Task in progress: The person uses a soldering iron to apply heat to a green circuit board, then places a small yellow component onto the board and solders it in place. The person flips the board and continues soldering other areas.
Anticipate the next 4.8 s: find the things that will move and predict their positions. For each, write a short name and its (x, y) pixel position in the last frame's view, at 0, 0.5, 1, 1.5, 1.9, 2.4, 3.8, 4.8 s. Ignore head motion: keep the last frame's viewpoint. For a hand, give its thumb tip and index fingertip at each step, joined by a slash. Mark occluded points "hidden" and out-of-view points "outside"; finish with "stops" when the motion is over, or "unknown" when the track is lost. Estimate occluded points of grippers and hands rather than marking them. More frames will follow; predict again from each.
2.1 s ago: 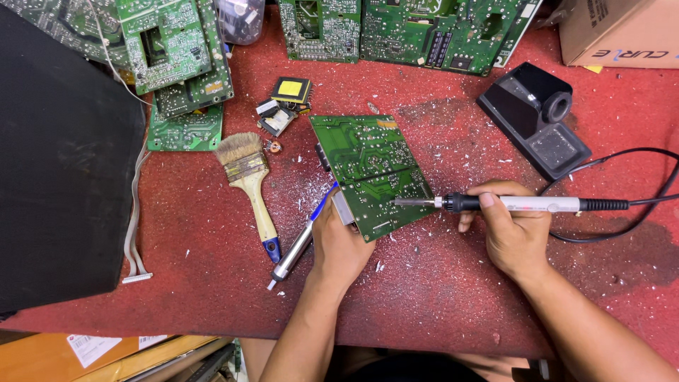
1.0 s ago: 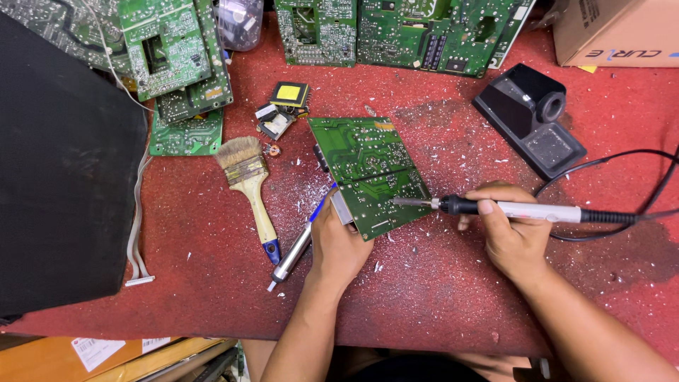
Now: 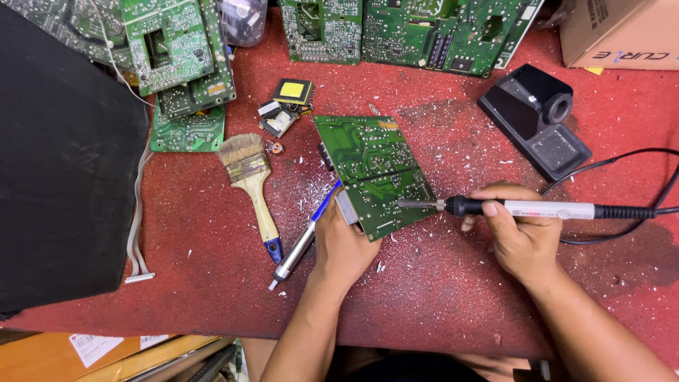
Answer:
white and black soldering iron: (517, 208) (516, 213) (517, 207) (523, 206) (514, 241) (497, 280) (473, 293) (488, 276)
right hand: (486, 205)/(478, 194) (479, 213)/(470, 199) (486, 206)/(476, 192) (500, 196)/(484, 192) (479, 232)/(476, 215) (463, 267)/(464, 245) (442, 270)/(449, 258) (456, 258)/(458, 241)

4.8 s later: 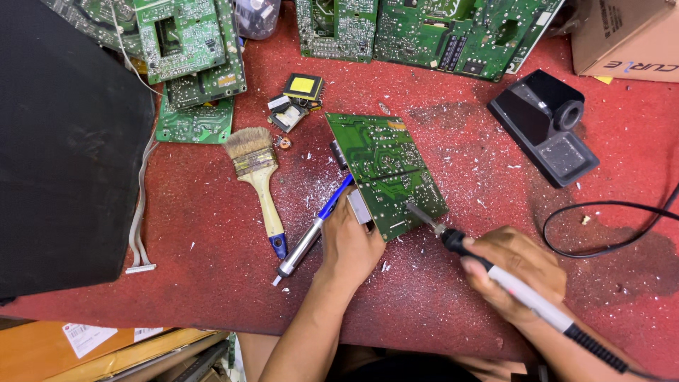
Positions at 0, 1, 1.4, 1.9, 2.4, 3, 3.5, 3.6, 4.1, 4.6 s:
green circuit board: (385, 174) (386, 175) (385, 174) (394, 174) (412, 159) (395, 120) (392, 116) (391, 116) (393, 119) (398, 134)
white and black soldering iron: (504, 278) outside (653, 157) (620, 148) stops
small yellow transformer: hidden hidden hidden hidden (413, 163) (413, 163) (371, 135) (370, 136) (367, 141) (382, 148)
left hand: (385, 218)/(372, 194) (383, 214)/(370, 191) (390, 214)/(375, 190) (403, 213)/(389, 194) (400, 212)/(375, 212) (363, 122)/(342, 70) (364, 125)/(341, 66) (363, 123)/(340, 65) (364, 126)/(340, 69) (378, 164)/(359, 130)
right hand: (467, 259)/(469, 243) outside/(666, 168) (636, 130)/(636, 139) (438, 234)/(450, 195) (444, 140)/(450, 134) (397, 172)/(385, 107) (399, 162)/(382, 113) (395, 160)/(383, 115) (392, 161)/(386, 119) (413, 169)/(394, 168)

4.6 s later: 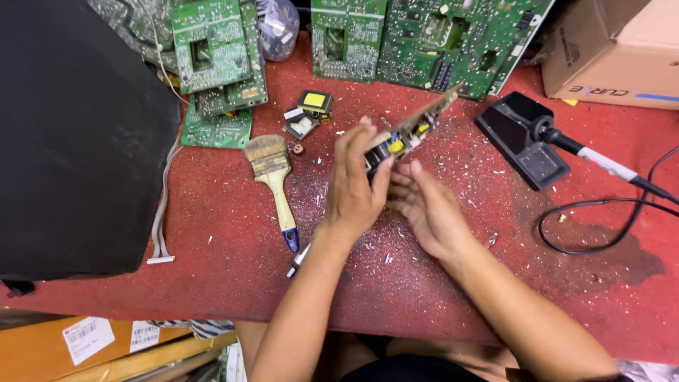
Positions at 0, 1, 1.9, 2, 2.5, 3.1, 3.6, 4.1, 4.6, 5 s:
green circuit board: (405, 133) (413, 130) (402, 104) (404, 101) (406, 103) (409, 110) (416, 115) (425, 120) (428, 138) (423, 161)
small yellow transformer: (396, 146) (396, 146) (396, 146) (396, 146) (411, 112) (428, 108) (424, 127) (416, 145) (416, 156) hidden
left hand: (388, 159)/(374, 128) (393, 155)/(385, 129) (369, 143)/(347, 87) (371, 142)/(351, 87) (379, 140)/(377, 87) (376, 140)/(373, 87) (372, 145)/(370, 100) (383, 164)/(390, 127) (387, 176)/(400, 144) (391, 202)/(337, 174)
right hand: (415, 166)/(398, 169) (393, 136)/(413, 136) (372, 148)/(447, 111) (383, 148)/(464, 102) (383, 138)/(440, 34) (420, 132)/(451, 45) (406, 139)/(461, 91) (401, 156)/(423, 141) (413, 179)/(432, 150) (461, 152)/(445, 169)

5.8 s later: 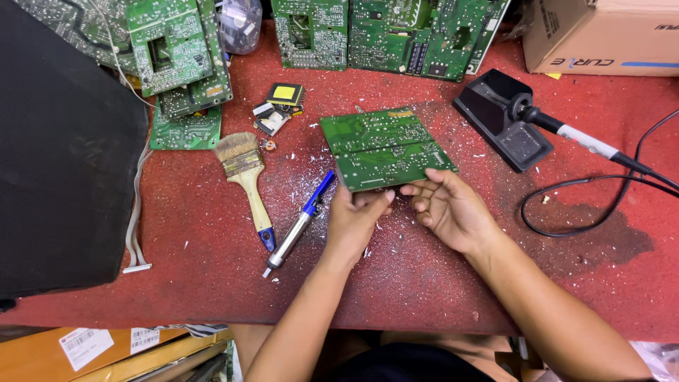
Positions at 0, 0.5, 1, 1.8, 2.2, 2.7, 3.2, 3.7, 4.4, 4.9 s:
green circuit board: (386, 149) (382, 139) (381, 143) (378, 135) stops
white and black soldering iron: (564, 131) (564, 131) (567, 121) (499, 157) (491, 160) (488, 157) (486, 153) (486, 159) (485, 162) (486, 166)
left hand: (394, 197)/(373, 175) (376, 184)/(361, 172) (378, 187)/(364, 167) (377, 189)/(357, 167) (375, 190)/(354, 165) (377, 191)/(354, 166) (381, 193)/(356, 167) (382, 195)/(354, 167) (377, 198)/(349, 168) (375, 188)/(359, 169)
right hand: (429, 173)/(407, 180) (452, 175)/(429, 199) (552, 121)/(562, 108) (483, 156)/(483, 152) (474, 159)/(475, 154) (468, 159)/(470, 152) (463, 163)/(464, 152) (460, 172)/(462, 156) (464, 176)/(458, 160) (465, 179)/(459, 164)

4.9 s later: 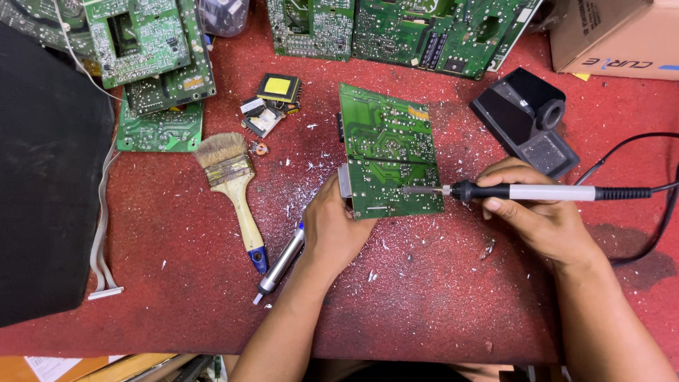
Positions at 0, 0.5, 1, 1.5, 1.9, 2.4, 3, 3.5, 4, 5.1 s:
green circuit board: (390, 155) (391, 156) (392, 157) (384, 167) (384, 167) (384, 167) (387, 168) (383, 162) stops
white and black soldering iron: (517, 192) (516, 194) (530, 187) (675, 146) (612, 136) (614, 138) (637, 142) (634, 142) (630, 143) (463, 229)
small yellow transformer: hidden hidden hidden (330, 209) (282, 208) (399, 219) (399, 219) (398, 222) (399, 199) (380, 190)
blue and silver desoldering pump: (291, 249) (291, 249) (291, 249) (284, 233) (278, 219) (279, 246) stops
left hand: (382, 207)/(364, 183) (386, 209)/(363, 181) (372, 216)/(349, 181) (339, 222)/(322, 191) (294, 203)/(275, 178) (326, 176)/(295, 150) (328, 189)/(319, 194) (385, 213)/(359, 182) (380, 194)/(361, 160) (376, 190)/(361, 163)
right hand: (489, 204)/(482, 185) (489, 207)/(481, 186) (499, 197)/(493, 176) (658, 133)/(660, 134) (586, 128)/(594, 124) (594, 127)/(598, 123) (629, 124)/(605, 126) (626, 125)/(604, 128) (624, 125)/(605, 127) (448, 228)/(450, 211)

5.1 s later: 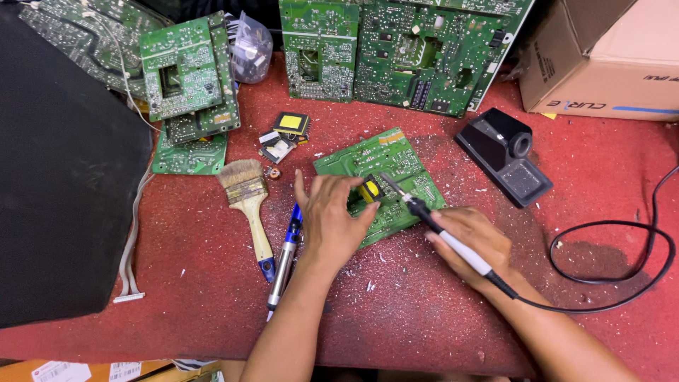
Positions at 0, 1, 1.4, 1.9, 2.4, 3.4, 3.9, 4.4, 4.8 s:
white and black soldering iron: (446, 236) (433, 238) (435, 231) (433, 233) (430, 230) (429, 233) (436, 238) (443, 239) (443, 239)
right hand: (433, 236)/(434, 220) (419, 237)/(418, 223) (420, 232)/(420, 217) (421, 233)/(419, 219) (418, 230)/(415, 216) (418, 235)/(415, 218) (423, 238)/(420, 221) (429, 240)/(428, 223) (430, 240)/(428, 221)

